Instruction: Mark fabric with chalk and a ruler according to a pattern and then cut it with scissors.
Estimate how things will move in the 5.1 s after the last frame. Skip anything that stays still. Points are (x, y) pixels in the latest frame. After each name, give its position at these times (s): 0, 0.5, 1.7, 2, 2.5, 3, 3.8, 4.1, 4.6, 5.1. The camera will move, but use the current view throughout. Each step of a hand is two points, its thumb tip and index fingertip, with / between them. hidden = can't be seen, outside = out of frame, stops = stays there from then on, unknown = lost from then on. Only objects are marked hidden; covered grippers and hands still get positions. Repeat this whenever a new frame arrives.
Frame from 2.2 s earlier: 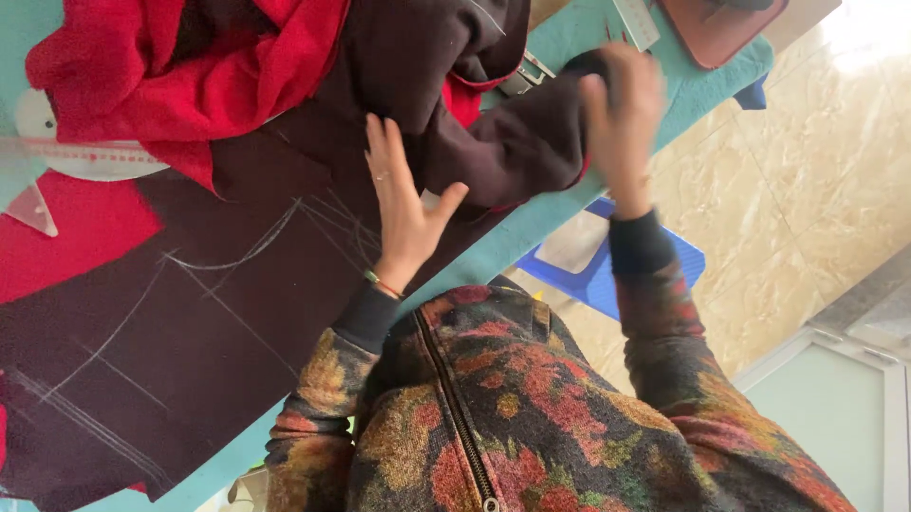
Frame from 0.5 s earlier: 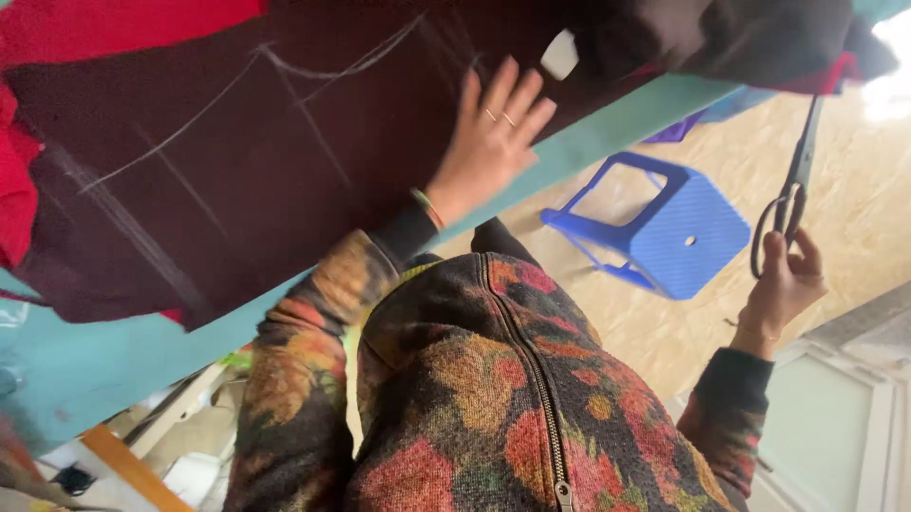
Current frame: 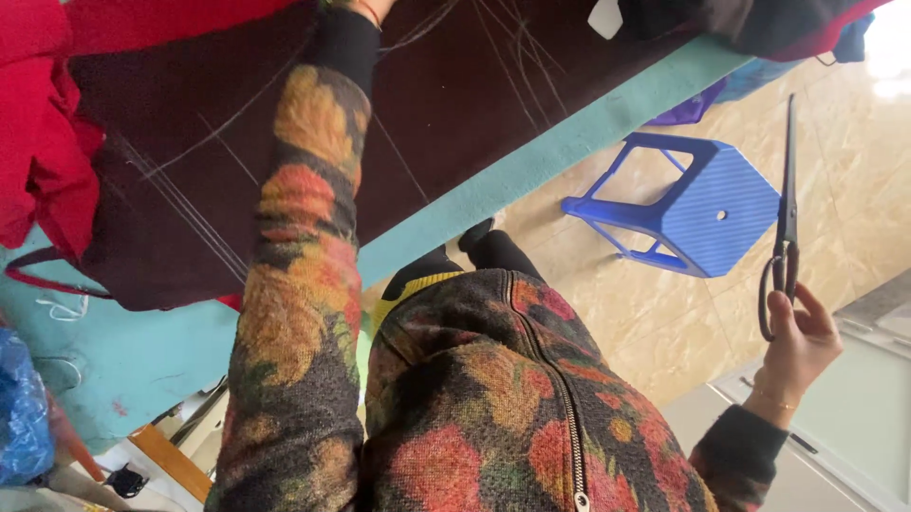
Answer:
large tailor's scissors: (787, 220) (784, 241) (586, 198) (586, 197) (583, 197) (579, 199) (564, 189) (553, 180) (532, 178) (512, 175)
chalk-marked maroon fabric with red lining: (387, 128) (387, 128) (387, 128) (387, 128) (387, 128) (387, 128) (387, 128) (387, 128) (348, 126) (336, 124)
right hand: (779, 295)/(797, 286) (758, 285)/(754, 264) (604, 223)/(580, 189) (605, 219)/(579, 184) (600, 213)/(574, 185) (594, 209)/(573, 185) (573, 198)/(557, 218) (560, 187)/(543, 208) (539, 183)/(519, 207) (516, 177)/(496, 202)

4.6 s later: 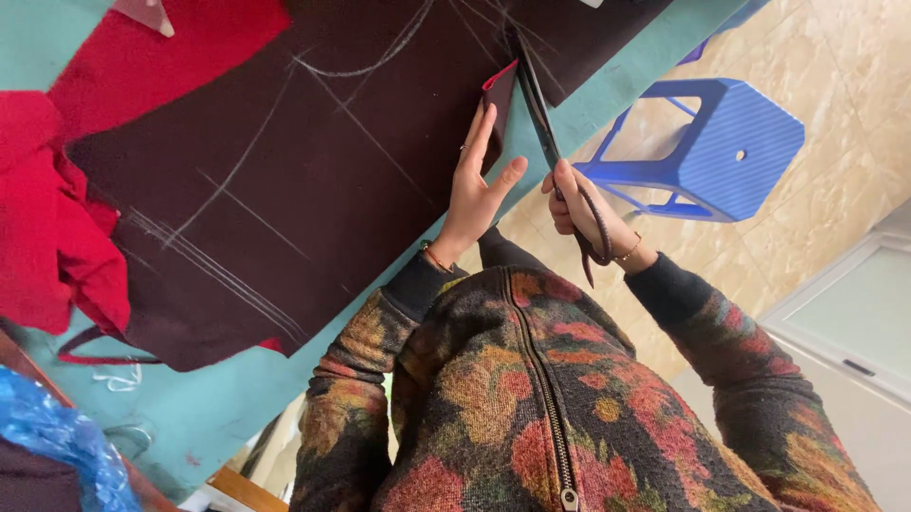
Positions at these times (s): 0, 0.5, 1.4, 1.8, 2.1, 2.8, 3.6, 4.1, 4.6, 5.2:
large tailor's scissors: (551, 154) (529, 154) (509, 146) (547, 139) (590, 87) (621, 34) (613, 33) (615, 22) outside (612, 28)
chalk-marked maroon fabric with red lining: (356, 142) (344, 141) (341, 135) (343, 135) (378, 130) stops
left hand: (523, 163)/(491, 106) (479, 148)/(461, 101) (451, 139)/(448, 99) (491, 158)/(484, 102) (525, 123)/(508, 66) (701, 54)/outside (534, 17)/outside (700, 7)/outside (657, 15)/outside (557, 59)/(511, 6)
right hand: (560, 159)/(542, 187) (535, 157)/(517, 186) (517, 144)/(490, 174) (566, 133)/(532, 168) (603, 69)/(590, 130) (639, 18)/(646, 92) (639, 24)/(622, 83) (636, 3)/(636, 75) (636, 10)/(655, 88) (623, 22)/(606, 70)

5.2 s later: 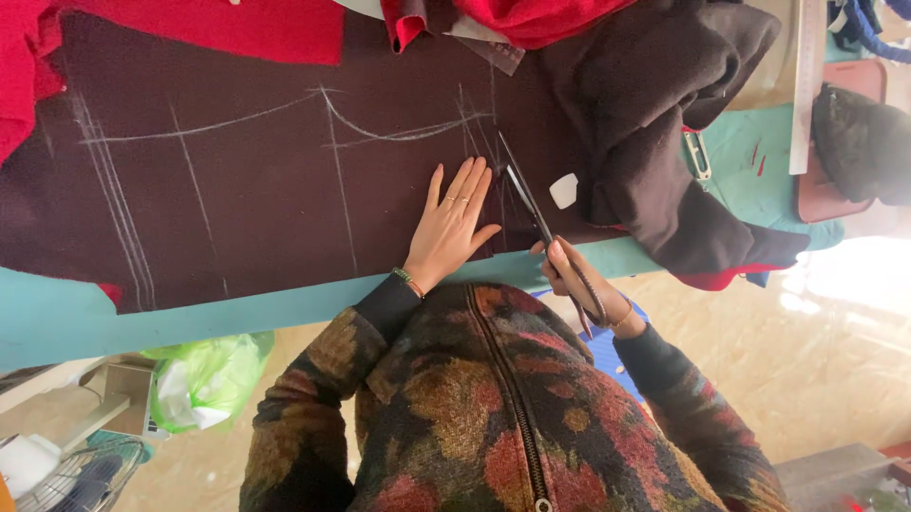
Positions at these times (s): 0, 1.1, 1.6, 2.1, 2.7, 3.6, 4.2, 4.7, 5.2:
large tailor's scissors: (547, 235) (533, 219) (530, 208) (556, 194) (603, 87) (557, 69) (557, 72) (533, 89) (532, 100)
left hand: (505, 225)/(493, 170) (504, 225)/(491, 171) (503, 224)/(492, 170) (515, 214)/(506, 162) (526, 193)/(496, 137) (525, 191)/(491, 136) (526, 191)/(494, 137) stops
right hand: (553, 237)/(530, 258) (538, 228)/(522, 248) (532, 213)/(522, 241) (569, 208)/(568, 234) (617, 99)/(632, 108) (581, 80)/(537, 91) (577, 85)/(541, 93) (557, 99)/(523, 102) (541, 113)/(553, 127)

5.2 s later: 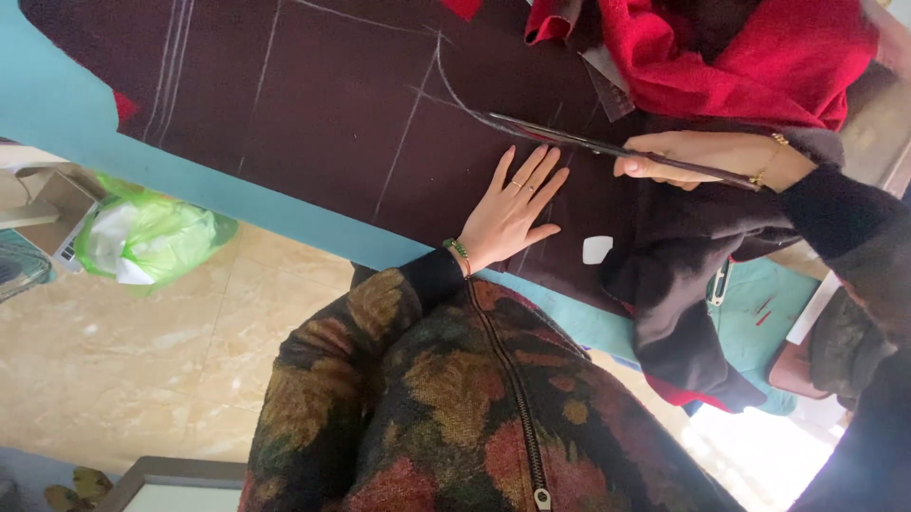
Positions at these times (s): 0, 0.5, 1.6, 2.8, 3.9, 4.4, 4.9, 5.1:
large tailor's scissors: (619, 151) (596, 163) (551, 180) (478, 173) (442, 148) (465, 128) (529, 43) (523, 28)
left hand: (562, 228)/(567, 168) (560, 232)/(570, 171) (519, 269)/(547, 214) (402, 218)/(428, 162) (403, 216)/(426, 162) (439, 180)/(437, 111) (466, 161)/(461, 89) (467, 163)/(462, 87)
right hand: (623, 167)/(621, 185) (599, 171)/(611, 193) (546, 184)/(561, 210) (471, 179)/(474, 215) (438, 153)/(431, 189) (471, 126)/(467, 187) (542, 53)/(526, 70) (537, 39)/(511, 50)

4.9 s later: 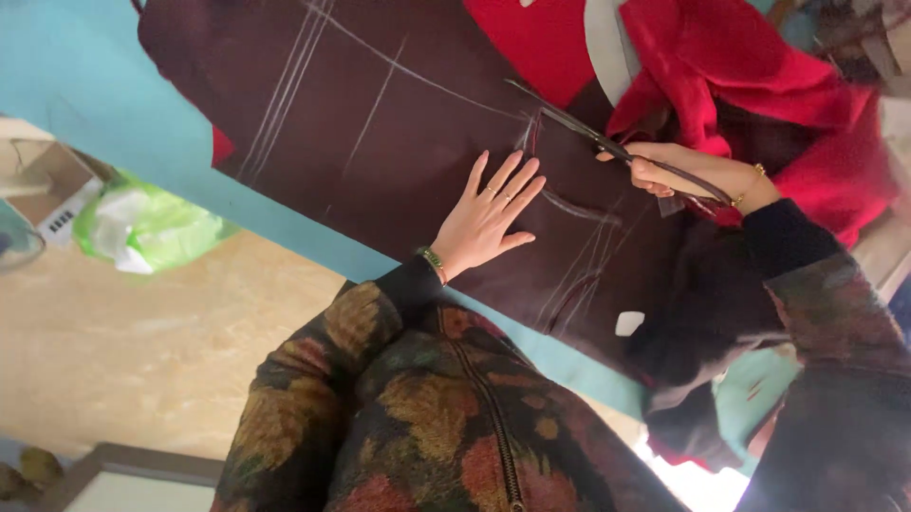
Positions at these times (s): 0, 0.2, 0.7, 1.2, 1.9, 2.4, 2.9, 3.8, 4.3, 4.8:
large tailor's scissors: (615, 149) (609, 133) (606, 121) (571, 113) (533, 102) (517, 100) (478, 89) (439, 71) (443, 72) (443, 152)
left hand: (534, 236)/(545, 176) (535, 238)/(547, 175) (536, 236)/(546, 173) (534, 231)/(547, 174) (533, 229)/(545, 173) (532, 230)/(543, 172) (529, 230)/(540, 174) (485, 236)/(485, 187) (323, 187)/(310, 138) (228, 149)/(226, 100)
right hand: (630, 166)/(603, 167) (624, 149)/(590, 144) (620, 139)/(593, 140) (577, 126)/(580, 140) (537, 114)/(562, 119) (518, 106)/(535, 124) (479, 93)/(496, 120) (441, 78)/(460, 108) (440, 78)/(467, 108) (436, 170)/(442, 176)

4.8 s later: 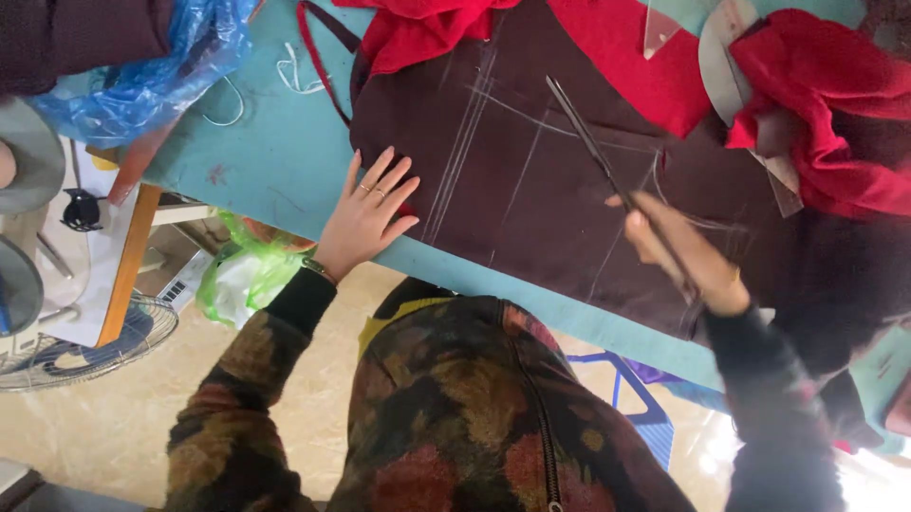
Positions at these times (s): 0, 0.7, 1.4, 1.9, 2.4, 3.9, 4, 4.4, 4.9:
large tailor's scissors: (621, 192) (509, 375) (412, 344) (386, 292) (392, 279) (422, 218) (421, 218) (424, 191) (430, 169)
chalk-marked maroon fabric with red lining: (598, 220) (598, 220) (598, 220) (545, 246) (545, 237) (556, 224) (557, 224) (561, 216) (560, 210)
left hand: (423, 216)/(422, 176) (414, 209)/(414, 198) (400, 232)/(402, 219) (407, 222)/(402, 222) (409, 219)/(398, 221) (394, 221)/(393, 219) stops
right hand: (622, 209)/(615, 212) (521, 411)/(497, 369) (407, 369)/(408, 330) (370, 322)/(379, 293) (380, 304)/(375, 285) (419, 226)/(399, 230) (418, 226)/(396, 236) (421, 201)/(397, 219) (426, 175)/(404, 199)

